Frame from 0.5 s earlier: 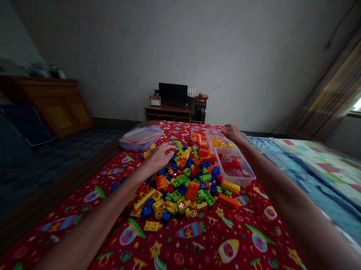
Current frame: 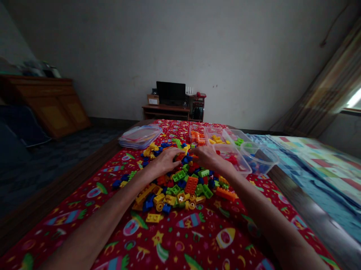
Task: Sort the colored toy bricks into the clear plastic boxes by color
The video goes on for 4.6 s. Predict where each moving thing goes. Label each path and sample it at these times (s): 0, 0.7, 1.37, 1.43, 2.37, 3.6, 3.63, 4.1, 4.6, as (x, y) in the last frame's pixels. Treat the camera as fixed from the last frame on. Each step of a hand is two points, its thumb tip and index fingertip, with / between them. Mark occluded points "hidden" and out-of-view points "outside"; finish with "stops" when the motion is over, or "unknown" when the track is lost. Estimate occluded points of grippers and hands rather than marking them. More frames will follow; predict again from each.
bunch of orange bricks: (180, 157) (178, 157) (184, 151) (185, 152) (201, 125) hidden hidden hidden hidden
left hand: (180, 162)/(185, 154) (179, 162)/(182, 146) (183, 157)/(185, 140) (183, 158)/(186, 141) (145, 143)/(148, 145) (177, 131)/(174, 135) (177, 131)/(174, 135) (185, 139)/(179, 144) (182, 135)/(181, 139)
right hand: (195, 159)/(189, 159) (196, 160)/(192, 160) (188, 153)/(184, 146) (187, 153)/(183, 146) (199, 124)/(199, 122) (203, 135)/(198, 133) (204, 135)/(199, 133) (205, 134)/(200, 132) (203, 135)/(198, 133)

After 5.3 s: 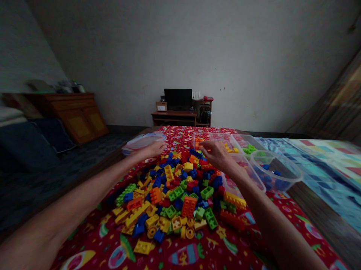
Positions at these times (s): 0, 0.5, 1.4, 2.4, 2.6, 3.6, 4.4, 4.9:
bunch of small yellow bricks: hidden hidden (189, 168) (195, 157) (214, 142) (215, 144) hidden hidden
bunch of blue bricks: hidden hidden hidden hidden (191, 154) (191, 154) (191, 152) (206, 146)
right hand: (201, 148)/(196, 146) (200, 151)/(195, 149) (192, 176)/(187, 168) (194, 160)/(193, 160) (214, 144)/(214, 147) (179, 171)/(173, 170) (191, 156)/(190, 150) (209, 151)/(204, 145)

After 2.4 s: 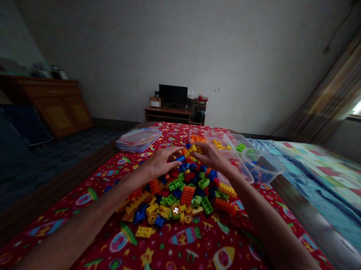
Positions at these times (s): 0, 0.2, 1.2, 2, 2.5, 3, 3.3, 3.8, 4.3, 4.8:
bunch of small yellow bricks: (195, 150) (211, 138) (212, 140) hidden hidden hidden hidden hidden hidden hidden
bunch of blue bricks: hidden (189, 149) (189, 149) (188, 147) (204, 141) (266, 152) (258, 171) hidden hidden hidden
bunch of red bricks: hidden hidden hidden hidden hidden hidden hidden (164, 156) (176, 170) (173, 168)
left hand: (182, 162)/(185, 149) (174, 151)/(177, 144) (164, 161)/(169, 157) (167, 165)/(172, 162) (167, 165)/(173, 163) (167, 165)/(172, 164) (169, 166)/(170, 166) (163, 159)/(167, 157) (176, 176)/(181, 172) (173, 172)/(181, 162)
right hand: (193, 153)/(192, 154) (211, 140)/(210, 143) (177, 165)/(171, 163) (188, 151)/(187, 146) (206, 146)/(201, 141) (262, 152)/(262, 150) (250, 142)/(247, 141) (204, 163)/(201, 166) (190, 178)/(191, 176) (190, 178)/(191, 173)

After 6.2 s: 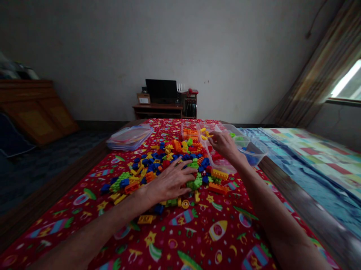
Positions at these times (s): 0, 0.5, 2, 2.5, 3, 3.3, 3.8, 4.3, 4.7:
bunch of green bricks: (193, 166) (187, 156) (193, 141) (231, 136) hidden hidden hidden hidden hidden
left hand: (190, 191)/(196, 183) (176, 164)/(180, 155) (171, 155)/(171, 158) (167, 154)/(168, 158) (163, 166)/(168, 159) (162, 177)/(168, 167) (165, 162)/(172, 150) (168, 162)/(173, 151) (172, 157)/(172, 146)
right hand: (210, 139)/(209, 134) (193, 156)/(188, 158) (196, 145)/(193, 140) (228, 125)/(230, 121) (191, 144)/(185, 145) (174, 158)/(167, 157) (176, 157)/(169, 148) (173, 159)/(178, 164) (174, 159)/(170, 146)

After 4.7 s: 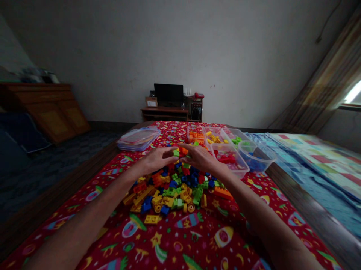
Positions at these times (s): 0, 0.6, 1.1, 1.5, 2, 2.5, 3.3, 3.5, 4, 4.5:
pile of mixed toy bricks: (178, 184) (178, 184) (178, 184) (178, 184) (169, 178) (177, 183) (182, 177) stops
bunch of light green bricks: (177, 153) (204, 138) (237, 140) hidden hidden hidden hidden hidden hidden hidden
left hand: (180, 159)/(179, 148) (178, 157)/(180, 154) (175, 155)/(177, 154) (147, 162)/(149, 153) (146, 210)/(143, 173) (183, 164)/(180, 145) (160, 221)/(159, 181) (172, 205)/(171, 176) (191, 168)/(190, 152) (177, 152)/(175, 151)
right hand: (181, 161)/(177, 148) (203, 142)/(204, 142) (231, 126)/(234, 124) (191, 198)/(181, 183) (177, 204)/(164, 200) (187, 164)/(183, 155) (226, 197)/(216, 183) (214, 193)/(205, 180) (200, 163)/(197, 163) (198, 150)/(190, 148)

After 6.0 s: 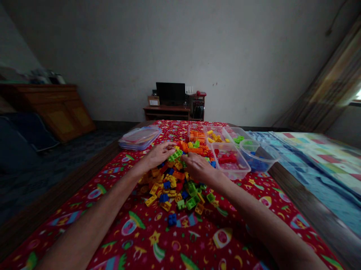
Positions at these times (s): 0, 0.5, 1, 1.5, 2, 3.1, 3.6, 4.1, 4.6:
handful of green bricks: (176, 154) (183, 153) (190, 153) (218, 133) (239, 139) hidden hidden hidden hidden
small light green brick: hidden hidden hidden hidden hidden hidden hidden (177, 164) (171, 155)
left hand: (177, 151)/(178, 146) (179, 156)/(180, 144) (185, 157)/(186, 147) (177, 147)/(181, 145) (177, 149)/(182, 149) (179, 165)/(179, 165) (179, 162)/(183, 164) (179, 168)/(184, 163) (176, 161)/(180, 155)
right hand: (188, 166)/(183, 163) (190, 158)/(189, 154) (188, 160)/(185, 155) (217, 136)/(218, 138) (236, 127)/(241, 126) (191, 166)/(179, 163) (197, 159)/(192, 161) (194, 160)/(190, 162) (189, 170)/(183, 165)

